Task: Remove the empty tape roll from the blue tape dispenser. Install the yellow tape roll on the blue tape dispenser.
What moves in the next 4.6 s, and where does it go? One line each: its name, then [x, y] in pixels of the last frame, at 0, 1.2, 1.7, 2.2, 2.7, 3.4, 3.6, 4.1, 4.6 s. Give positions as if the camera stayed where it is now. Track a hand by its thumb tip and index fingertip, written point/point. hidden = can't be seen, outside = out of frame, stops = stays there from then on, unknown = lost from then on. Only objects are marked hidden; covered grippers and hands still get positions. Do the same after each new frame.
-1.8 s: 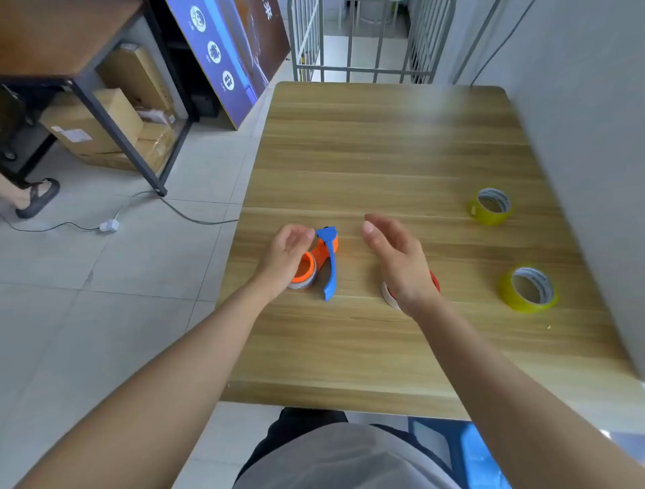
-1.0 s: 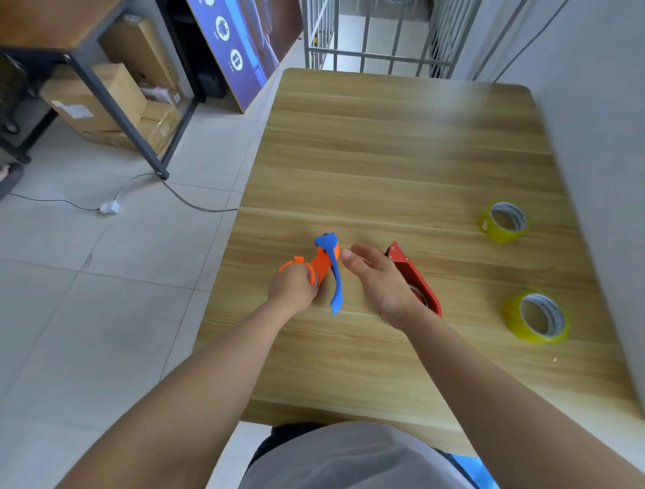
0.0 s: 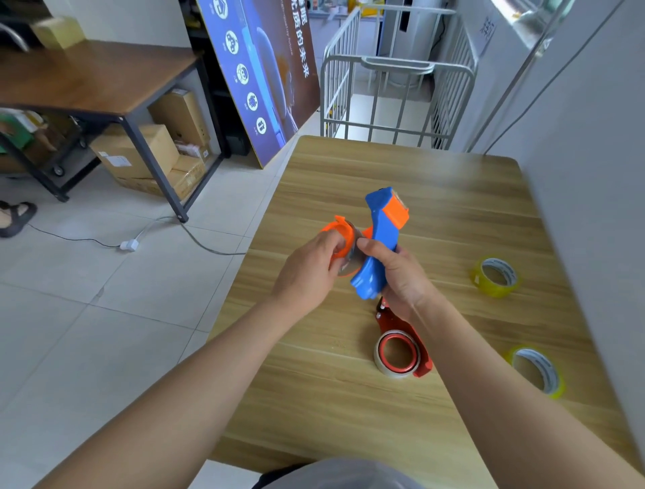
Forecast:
blue and orange tape dispenser: [373, 240] [361, 236] [371, 260] [392, 276] [433, 279] outside outside [644, 369] [531, 261]
empty whitish tape roll: [347, 250] [341, 253] [328, 271] [308, 295] stops
yellow tape roll: [535, 372] [535, 372] [535, 372] [535, 372] [535, 372] [535, 372] [532, 375] [519, 330] [423, 244]
left hand: [344, 257]/[340, 248] [349, 261]/[336, 267] [332, 262]/[326, 268] [304, 309]/[302, 320] [367, 279]/[372, 275] [523, 385]/[539, 377] [514, 388]/[525, 383] [524, 329]/[518, 322] [423, 236]/[421, 237]
right hand: [357, 243]/[358, 238] [338, 250]/[360, 234] [355, 277]/[374, 263] [385, 270]/[381, 272] [435, 276]/[432, 276] outside outside [630, 366]/[643, 363] [514, 264]/[515, 255]

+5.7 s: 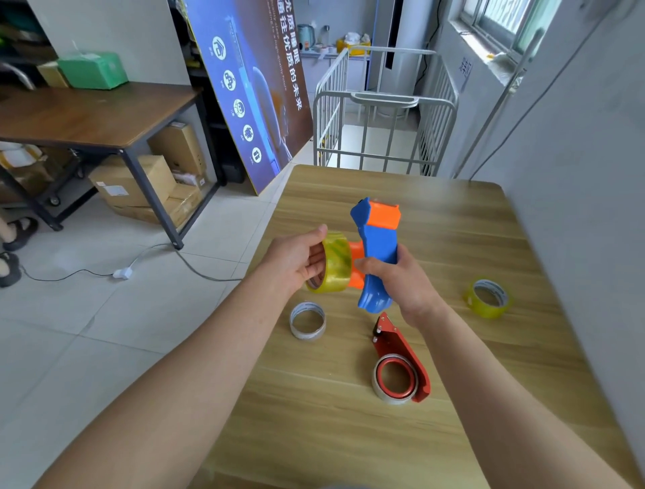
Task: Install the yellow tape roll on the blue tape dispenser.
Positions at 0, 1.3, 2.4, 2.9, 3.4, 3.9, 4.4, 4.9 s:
blue and orange tape dispenser: [374, 252] [358, 260] [361, 261] [357, 270] [346, 280] [336, 283] [335, 280] [342, 280]
yellow tape roll: [330, 263] [333, 277] [340, 273] [333, 264] [336, 255] [327, 256] [325, 253] [332, 254]
left hand: [330, 230]/[326, 239] [357, 248]/[332, 264] [336, 247]/[341, 260] [325, 233]/[334, 251] [333, 252]/[334, 242] [326, 240]/[333, 236] [341, 251]/[336, 232] [340, 264]/[348, 242]
right hand: [354, 263]/[367, 253] [342, 268]/[339, 257] [346, 282]/[340, 261] [338, 296]/[334, 266] [338, 316]/[332, 287] [336, 316]/[330, 289] [337, 312]/[328, 286] [344, 319]/[333, 290]

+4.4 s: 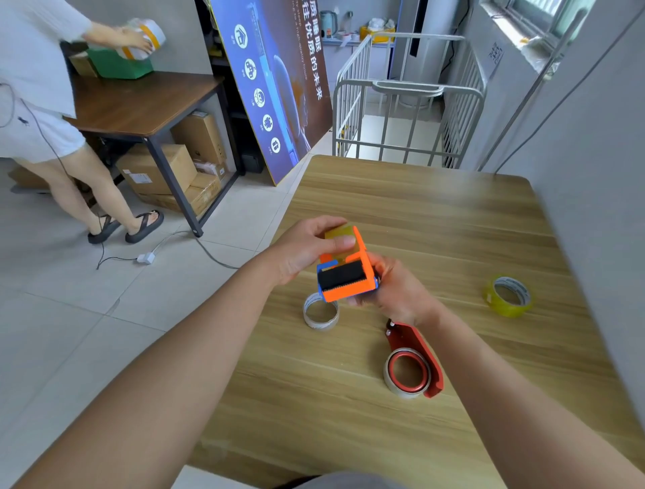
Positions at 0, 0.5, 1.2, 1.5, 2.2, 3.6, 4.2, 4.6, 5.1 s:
blue and orange tape dispenser: [350, 270] [357, 270] [352, 275] [353, 279] [353, 287] [351, 287] [351, 288] [352, 281] [361, 257]
yellow tape roll: [341, 243] [348, 244] [346, 250] [344, 252] [340, 261] [333, 260] [332, 263] [335, 251] [337, 266]
left hand: [356, 241]/[352, 222] [355, 254]/[364, 233] [350, 244]/[356, 231] [347, 243]/[352, 228] [335, 243]/[345, 235] [335, 235]/[345, 242] [331, 240]/[341, 232] [348, 257]/[345, 231] [350, 237]/[351, 251]
right hand: [350, 302]/[343, 276] [357, 309]/[347, 280] [357, 311]/[344, 282] [362, 311]/[345, 283] [358, 313]/[340, 289] [364, 295]/[347, 297] [362, 296]/[348, 292] [358, 304]/[343, 287] [361, 285]/[339, 267]

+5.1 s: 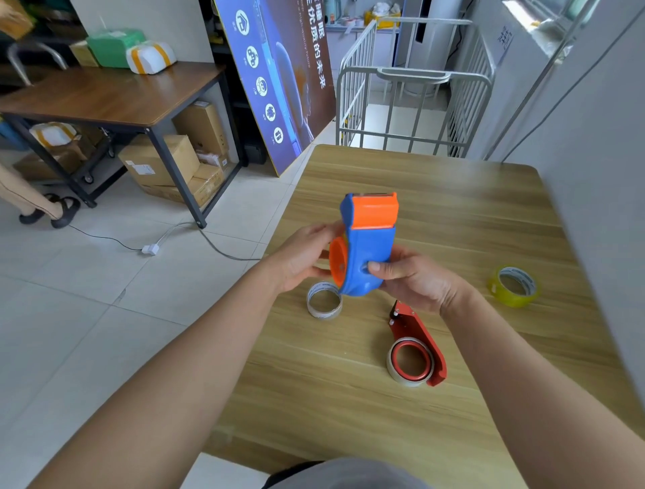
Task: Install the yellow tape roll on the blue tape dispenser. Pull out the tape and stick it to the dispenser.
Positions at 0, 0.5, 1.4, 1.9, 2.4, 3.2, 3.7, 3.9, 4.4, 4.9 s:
blue and orange tape dispenser: [365, 245] [380, 246] [374, 250] [397, 247] [395, 234] [389, 242] [380, 249] [380, 250] [379, 246] [381, 231]
yellow tape roll: [341, 254] [352, 256] [343, 254] [348, 249] [348, 247] [346, 266] [340, 261] [338, 258] [343, 247] [348, 235]
left hand: [353, 225]/[354, 240] [376, 254]/[360, 231] [369, 256]/[344, 219] [364, 250]/[350, 215] [352, 232]/[349, 226] [345, 264]/[349, 240] [334, 244]/[347, 225] [331, 239]/[345, 224] [363, 263]/[339, 211] [365, 251]/[336, 205]
right hand: [365, 273]/[342, 255] [361, 250]/[358, 244] [355, 260]/[358, 257] [381, 251]/[385, 247] [375, 234]/[381, 235] [379, 265]/[377, 240] [368, 261]/[363, 246] [366, 259]/[362, 247] [366, 246]/[365, 240] [372, 229]/[370, 229]

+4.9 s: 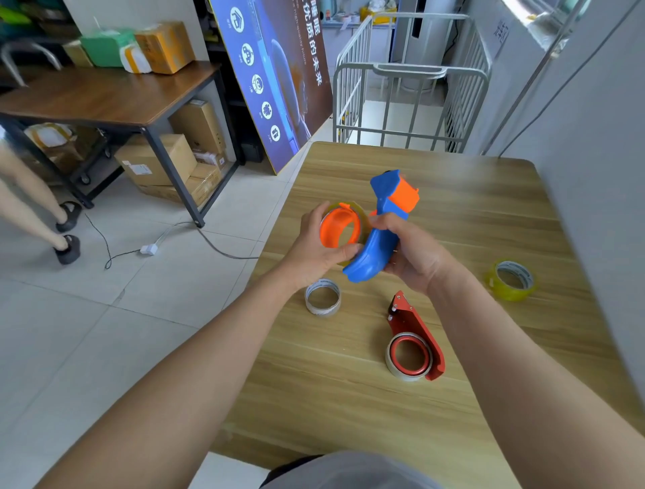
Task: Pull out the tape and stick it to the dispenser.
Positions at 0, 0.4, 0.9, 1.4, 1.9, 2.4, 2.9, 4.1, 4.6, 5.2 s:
blue and orange tape dispenser: [377, 226] [368, 230] [354, 246] [349, 243] [348, 245] [352, 252] [358, 261] [364, 269] [364, 269] [344, 284]
yellow tape roll: [344, 231] [344, 225] [344, 217] [338, 216] [341, 221] [345, 224] hidden hidden hidden hidden
left hand: [362, 246]/[332, 201] [347, 217]/[344, 207] [349, 225]/[357, 205] [339, 225]/[348, 200] [341, 219]/[346, 214] [335, 234]/[345, 219] [336, 220]/[342, 201] [307, 197]/[309, 182] [309, 196]/[311, 181] [293, 192]/[300, 180]
right hand: [368, 225]/[366, 225] [347, 263]/[354, 229] [338, 275]/[361, 234] [339, 273]/[359, 236] [337, 276]/[358, 237] [346, 283]/[362, 248] [349, 299]/[362, 271] [350, 295]/[359, 288] [347, 288]/[364, 291] [348, 311]/[326, 310]

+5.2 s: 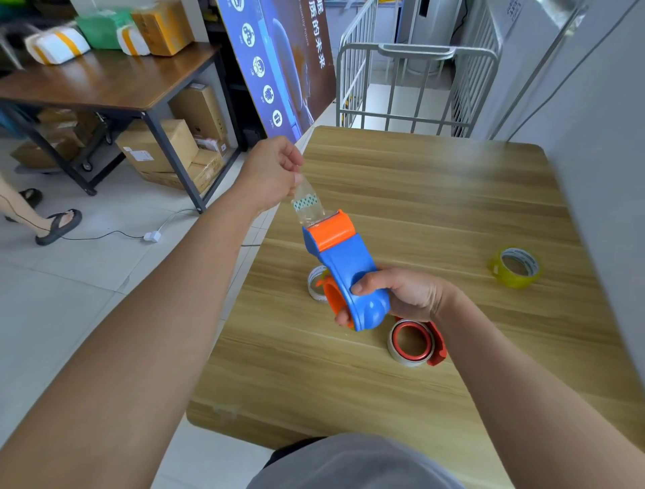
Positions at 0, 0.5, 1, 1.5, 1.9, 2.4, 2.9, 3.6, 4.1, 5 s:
blue and orange tape dispenser: [347, 269] [349, 268] [350, 255] [356, 255] [350, 259] [360, 257] [378, 237] [409, 222] [392, 239] [389, 243]
yellow tape roll: hidden hidden hidden hidden hidden [395, 301] [386, 286] hidden hidden hidden
left hand: [296, 175]/[302, 163] [299, 186]/[305, 172] [324, 177]/[338, 161] [309, 178]/[318, 163] [286, 188]/[285, 175] [325, 193]/[330, 174] [361, 258]/[379, 234] [383, 234]/[391, 215] [381, 258]/[383, 244] [377, 275]/[370, 265]
right hand: [351, 296]/[328, 295] [339, 284]/[333, 289] [337, 266]/[338, 280] [345, 270]/[349, 282] [345, 284]/[345, 289] [341, 264]/[353, 280] [366, 250]/[363, 249] [398, 242]/[405, 238] [393, 261]/[395, 259] [385, 257]/[397, 247]

